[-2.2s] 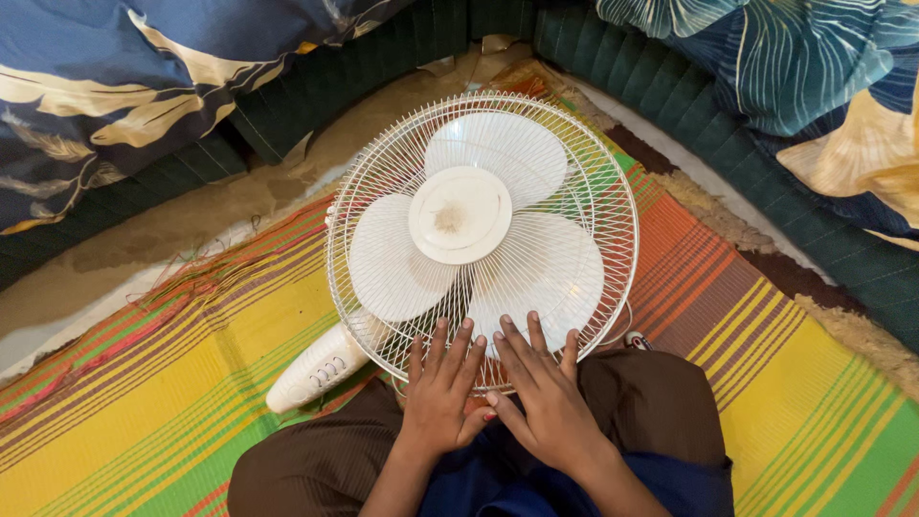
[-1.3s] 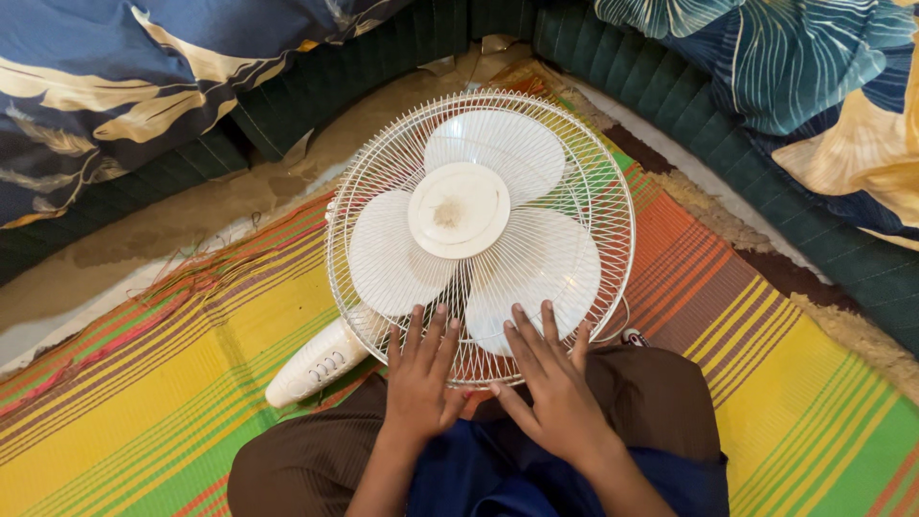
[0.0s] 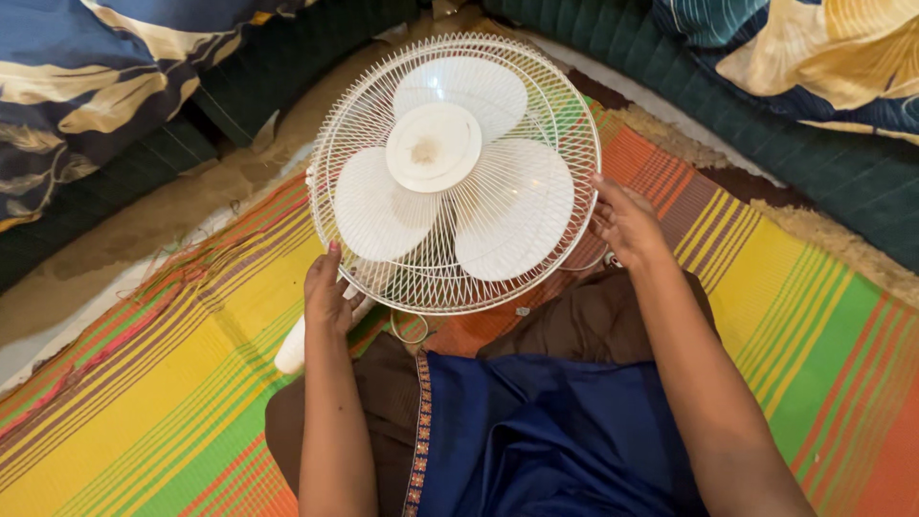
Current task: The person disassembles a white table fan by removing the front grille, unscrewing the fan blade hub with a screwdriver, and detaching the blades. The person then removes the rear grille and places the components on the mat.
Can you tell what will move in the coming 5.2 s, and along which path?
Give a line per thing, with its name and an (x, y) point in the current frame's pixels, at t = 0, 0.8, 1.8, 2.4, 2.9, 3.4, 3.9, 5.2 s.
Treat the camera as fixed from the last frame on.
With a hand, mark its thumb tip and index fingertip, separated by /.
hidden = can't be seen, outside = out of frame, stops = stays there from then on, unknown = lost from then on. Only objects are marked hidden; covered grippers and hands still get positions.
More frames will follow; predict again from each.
white wire front grille with round cap: (445, 161) (443, 166) (443, 180) (449, 187) (453, 186) (454, 190) (451, 194) (460, 200)
white three-blade table fan: (437, 187) (442, 186) (435, 189) (439, 187) (441, 185) (442, 187) (452, 173) (452, 173)
left hand: (332, 243)/(338, 248) (355, 252)/(353, 247) (359, 262)/(343, 258) (346, 234)/(333, 240) (351, 236)/(328, 242) (350, 239)/(332, 244) (348, 240)/(324, 240) (345, 255)/(316, 230)
right hand: (597, 179)/(591, 181) (583, 190)/(590, 187) (593, 153)/(603, 150) (547, 100)/(576, 114) (558, 82)/(571, 104) (550, 101)/(574, 110) (544, 118)/(595, 118) (620, 139)/(612, 150)

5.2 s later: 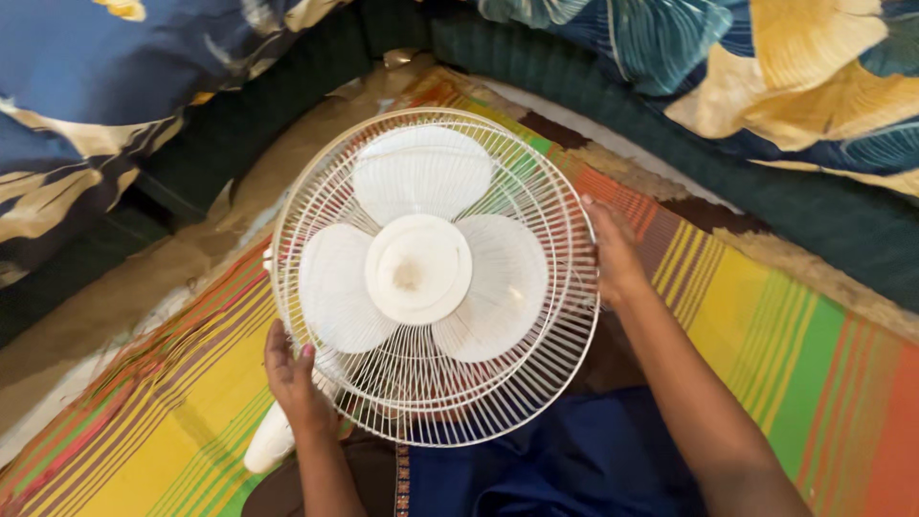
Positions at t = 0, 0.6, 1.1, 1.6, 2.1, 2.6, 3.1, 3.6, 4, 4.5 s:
white wire front grille with round cap: (428, 274) (580, 286) (852, 261) (673, 233) (649, 240) (658, 250) (662, 258) stops
white three-blade table fan: (409, 258) (409, 258) (409, 258) (409, 258) (409, 258) (409, 258) (409, 258) (410, 256) (417, 264) (434, 283)
left hand: (312, 349)/(279, 324) (313, 357)/(307, 333) (454, 388)/(467, 378) outside/(739, 515) outside (369, 344)/(341, 321) (283, 335)/(293, 333) (276, 325)/(308, 319) (274, 329)/(308, 322) (311, 328)/(300, 338)
right hand: (579, 205)/(574, 212) (853, 320)/(835, 310) outside (660, 305)/(684, 301) (655, 328)/(649, 316) (676, 360)/(666, 346) (640, 249)/(636, 241) (576, 207)/(556, 224) (587, 226)/(565, 241) (582, 256)/(572, 255)

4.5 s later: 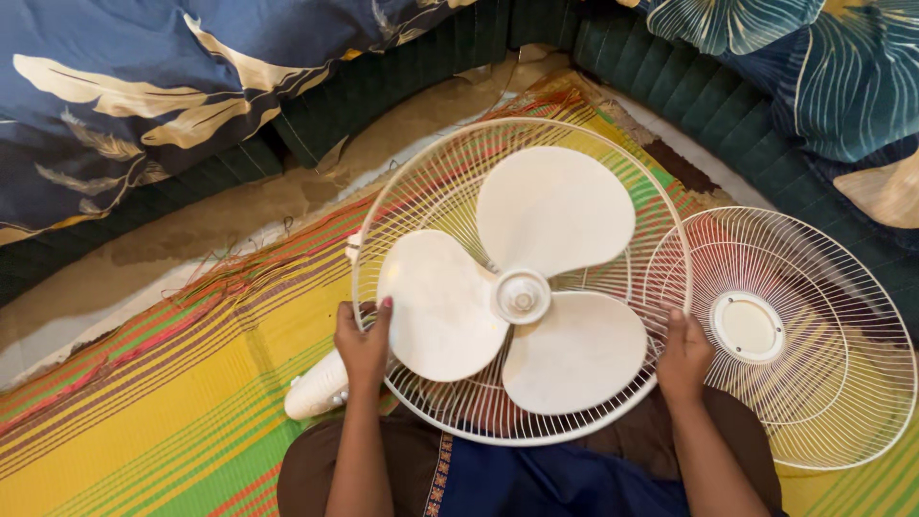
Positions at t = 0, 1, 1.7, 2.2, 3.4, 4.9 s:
white three-blade table fan: (521, 297) (488, 296) (449, 303) (453, 300) (462, 294) (500, 290)
white plastic grille retaining ring: (523, 281) (483, 274) (446, 275) (451, 274) (461, 272) (484, 271)
left hand: (386, 301)/(373, 307) (369, 295)/(352, 304) (385, 290)/(358, 294) (387, 289)/(358, 298) (376, 281)/(360, 284) (370, 283)/(348, 287)
right hand: (677, 314)/(664, 308) (557, 280)/(577, 256) (362, 250)/(371, 224) (359, 251)/(375, 231) (374, 256)/(373, 234) (507, 175)/(530, 149)

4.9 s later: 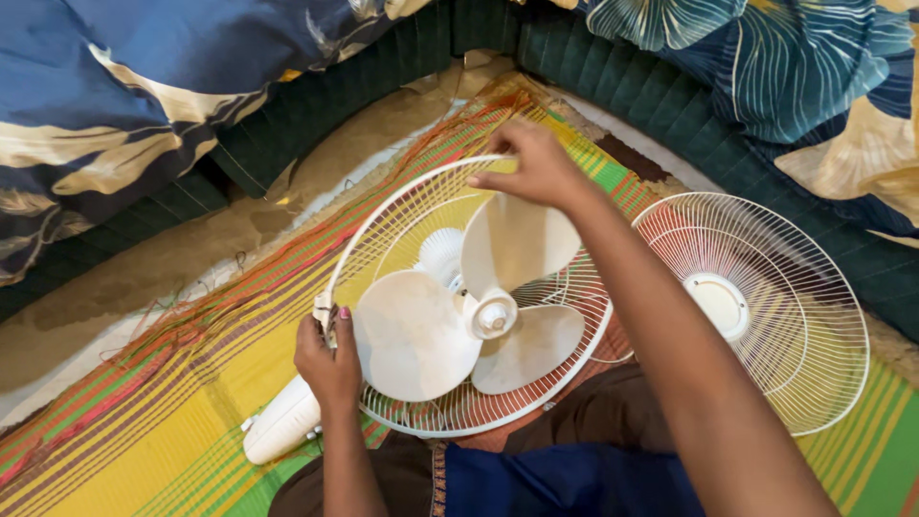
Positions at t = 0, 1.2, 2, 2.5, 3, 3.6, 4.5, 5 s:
white plastic grille retaining ring: (468, 294) (443, 282) stops
left hand: (346, 309)/(323, 316) (586, 351)/(585, 282) (567, 313)/(579, 279) (575, 316)/(577, 286) (592, 310)/(590, 287) (592, 297)/(590, 284) (589, 296)/(586, 289) (586, 295)/(583, 287)
right hand: (478, 183)/(498, 155) (610, 231)/(606, 243) (608, 252)/(605, 246) (613, 275)/(608, 264) (605, 286)/(601, 280) (608, 285)/(611, 288) stops

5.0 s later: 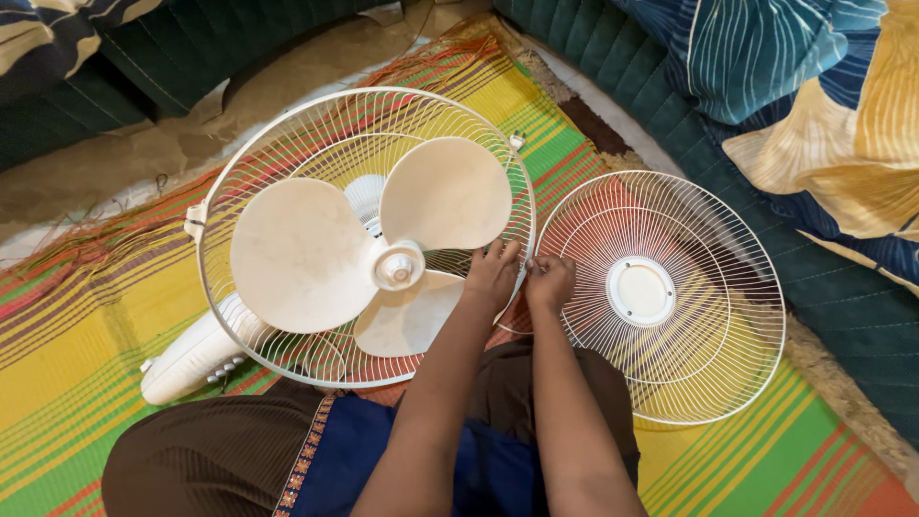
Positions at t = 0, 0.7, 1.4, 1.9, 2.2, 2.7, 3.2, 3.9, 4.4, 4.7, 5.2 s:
white plastic grille retaining ring: (366, 237) (377, 239) (395, 248) (394, 249) (399, 244) (400, 253) (397, 246) (429, 281) (453, 298) (485, 296) (467, 319)
left hand: (513, 270)/(512, 262) (513, 289)/(515, 270) (210, 209)/(237, 232) (207, 203)/(245, 213) (221, 205)/(253, 215) (216, 240)/(234, 227) (191, 254)/(217, 243) (194, 316)/(212, 295) (332, 325)/(331, 308) (360, 331)/(350, 311) (327, 358)/(318, 332)
right hand: (530, 261)/(536, 262) (530, 263)/(533, 257) (543, 232)/(540, 236) (540, 231)/(537, 237) (540, 232)/(538, 236) (542, 225)/(537, 229) (549, 199)/(543, 206) (609, 227)/(591, 219) (670, 447)/(690, 449) (636, 446)/(653, 448) (636, 413)/(638, 409)

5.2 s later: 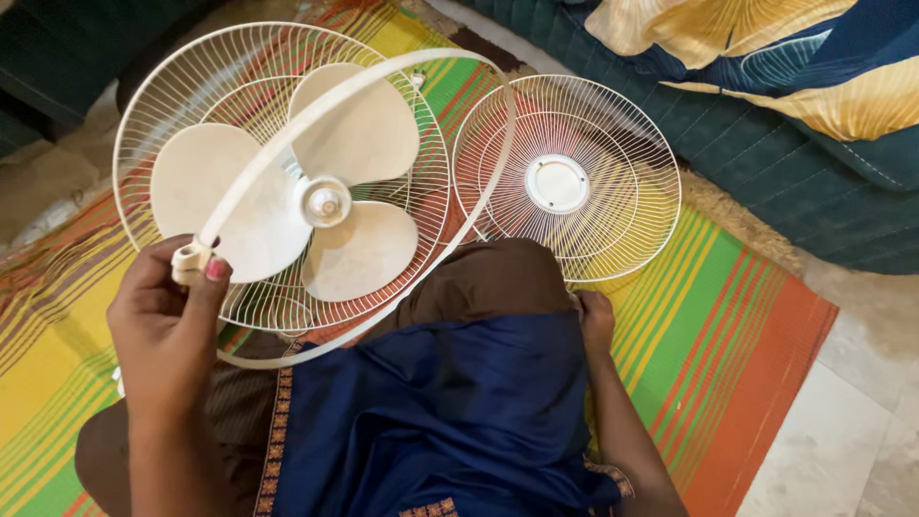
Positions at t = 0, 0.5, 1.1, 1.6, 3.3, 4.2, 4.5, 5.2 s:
white plastic grille retaining ring: (355, 208) (338, 208) (374, 151) (368, 156) (374, 231) (363, 223) stops
screwdriver with stars-and-stripes handle: hidden (676, 322) (651, 334) (685, 238) hidden (420, 209) (430, 213) (416, 219)
left hand: (218, 265)/(204, 246) (166, 198)/(176, 187) (209, 142)/(210, 125) (259, 196)/(243, 166) (251, 291)/(241, 256) (248, 268)/(237, 245) (244, 275)/(231, 250) (241, 285)/(228, 259)
right hand: (574, 295)/(575, 291) (706, 308)/(709, 308) (668, 346)/(684, 336) (732, 253)/(740, 226) unknown

